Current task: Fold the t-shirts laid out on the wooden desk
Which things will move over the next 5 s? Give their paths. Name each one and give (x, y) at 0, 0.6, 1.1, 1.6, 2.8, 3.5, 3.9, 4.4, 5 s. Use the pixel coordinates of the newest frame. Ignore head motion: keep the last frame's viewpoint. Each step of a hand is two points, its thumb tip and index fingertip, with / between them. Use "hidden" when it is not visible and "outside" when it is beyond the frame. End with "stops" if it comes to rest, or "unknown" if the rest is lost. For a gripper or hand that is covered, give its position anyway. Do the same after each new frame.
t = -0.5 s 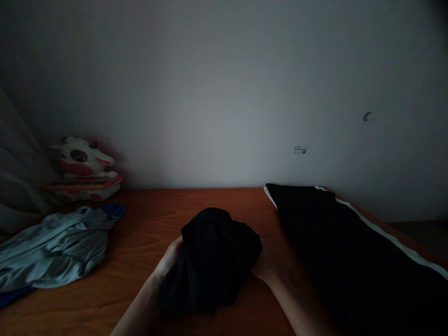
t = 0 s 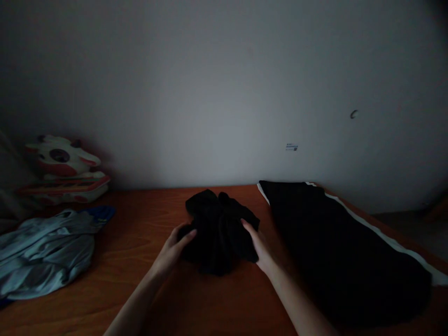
black t-shirt with pink and white logo: (218, 233) (200, 249) (206, 250) (207, 251) (210, 233) (192, 255) (201, 260) (200, 277) (200, 250)
left hand: (189, 227)/(187, 221) (152, 234)/(146, 224) (170, 224)/(170, 219) (165, 235)/(165, 217) (147, 223)/(138, 215) unknown
right hand: (243, 218)/(238, 218) (268, 210)/(277, 206) (240, 230)/(244, 243) (248, 229)/(246, 228) (258, 220)/(259, 212) (241, 223)/(241, 236) (229, 227)/(231, 227) (231, 230)/(230, 232) (253, 219)/(258, 215)

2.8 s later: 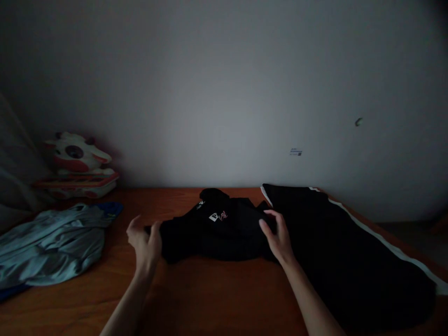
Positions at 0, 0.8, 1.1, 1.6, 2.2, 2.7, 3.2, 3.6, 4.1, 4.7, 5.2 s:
black t-shirt with pink and white logo: (216, 231) (198, 252) (207, 258) (206, 274) (205, 248) (207, 247) (209, 245) (211, 232) (214, 235) (215, 240) (213, 232)
right hand: (262, 221)/(263, 214) (246, 223)/(245, 236) (234, 227)/(235, 227) (236, 230)/(234, 232) (257, 221)/(262, 216) (239, 236)/(238, 234) (238, 241)/(241, 237) (237, 244)/(237, 242) (272, 219)/(265, 215) (252, 237)/(249, 222) (274, 218)/(272, 212)

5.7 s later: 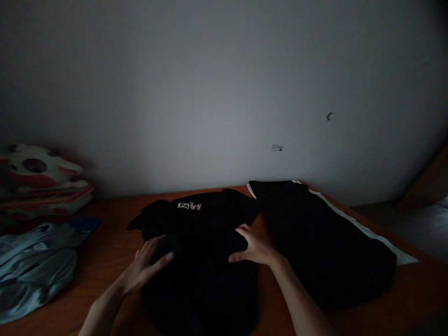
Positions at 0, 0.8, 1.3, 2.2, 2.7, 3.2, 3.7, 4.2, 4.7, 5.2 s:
black t-shirt with pink and white logo: (199, 257) (194, 252) (197, 278) (202, 278) (199, 279) (195, 284) (192, 282) (195, 279) (203, 279) (201, 282)
left hand: (166, 257)/(164, 245) (163, 235)/(163, 236) (170, 240)/(166, 249) (181, 263)/(187, 261) (192, 247)/(191, 242) (180, 248)/(178, 248) (166, 241)/(159, 235) (142, 237)/(141, 234) (153, 236)/(147, 244) (156, 239)/(154, 236)
right hand: (231, 261)/(232, 231) (236, 226)/(237, 221) (235, 230)/(235, 225) (222, 235)/(220, 230) (213, 241)/(212, 228) (219, 246)/(215, 236) (226, 230)/(225, 229) (246, 221)/(245, 226) (254, 218)/(247, 210) (243, 229)/(237, 223)

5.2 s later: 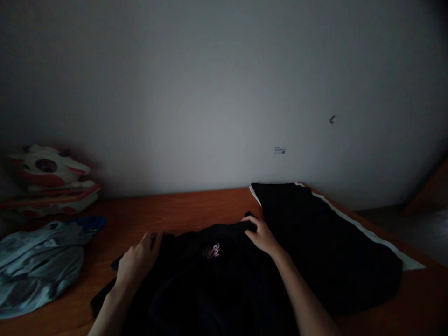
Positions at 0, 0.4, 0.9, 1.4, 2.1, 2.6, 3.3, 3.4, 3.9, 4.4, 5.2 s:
black t-shirt with pink and white logo: (204, 282) (204, 282) (208, 273) (210, 277) (203, 265) (202, 266) (197, 274) (196, 276) (195, 273) (193, 271) (190, 263)
left hand: (161, 238)/(159, 235) (160, 244)/(161, 238) (151, 229)/(150, 227) unknown
right hand: (246, 230)/(240, 224) (245, 231)/(239, 226) (258, 220)/(255, 219) (260, 221)/(255, 216) (243, 235)/(244, 224) (234, 240)/(233, 233) (216, 242)/(221, 252) (201, 253)/(202, 249) (191, 292)/(196, 285) (218, 281)/(217, 251) (262, 247)/(255, 235)

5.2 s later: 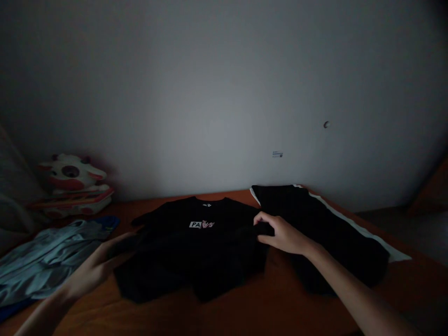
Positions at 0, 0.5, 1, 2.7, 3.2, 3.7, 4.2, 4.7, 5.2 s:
black t-shirt with pink and white logo: (197, 250) (197, 268) (200, 269) stops
left hand: (137, 250)/(145, 240) (139, 289)/(152, 269) (137, 245)/(131, 250) unknown
right hand: (258, 237)/(252, 228) (267, 261)/(255, 255) (235, 241)/(228, 241) (177, 253)/(173, 254) (186, 243)/(184, 234) (189, 238)/(188, 226) (190, 232)/(188, 225) (192, 230)/(190, 218) (191, 230)/(193, 218)

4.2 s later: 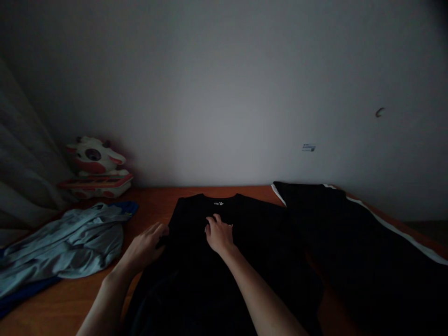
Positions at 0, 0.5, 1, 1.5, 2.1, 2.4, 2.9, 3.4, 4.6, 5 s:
black t-shirt with pink and white logo: (223, 269) (222, 269) (221, 270) (220, 272) (220, 269) (218, 260) (218, 260) (218, 260) (225, 257) (217, 262)
left hand: (161, 245)/(167, 238) (165, 246)/(171, 240) (182, 246)/(183, 248) (183, 249)/(185, 229) (178, 235)/(176, 224) (183, 237)/(183, 228) (175, 241)/(180, 229) unknown
right hand: (208, 226)/(206, 219) (210, 224)/(208, 211) (209, 224)/(211, 211) (185, 250)/(193, 229) (229, 260)/(229, 252) (257, 248)/(254, 241) (255, 256)/(251, 241) (250, 264)/(247, 244) (266, 212)/(264, 218) (282, 227)/(289, 230)

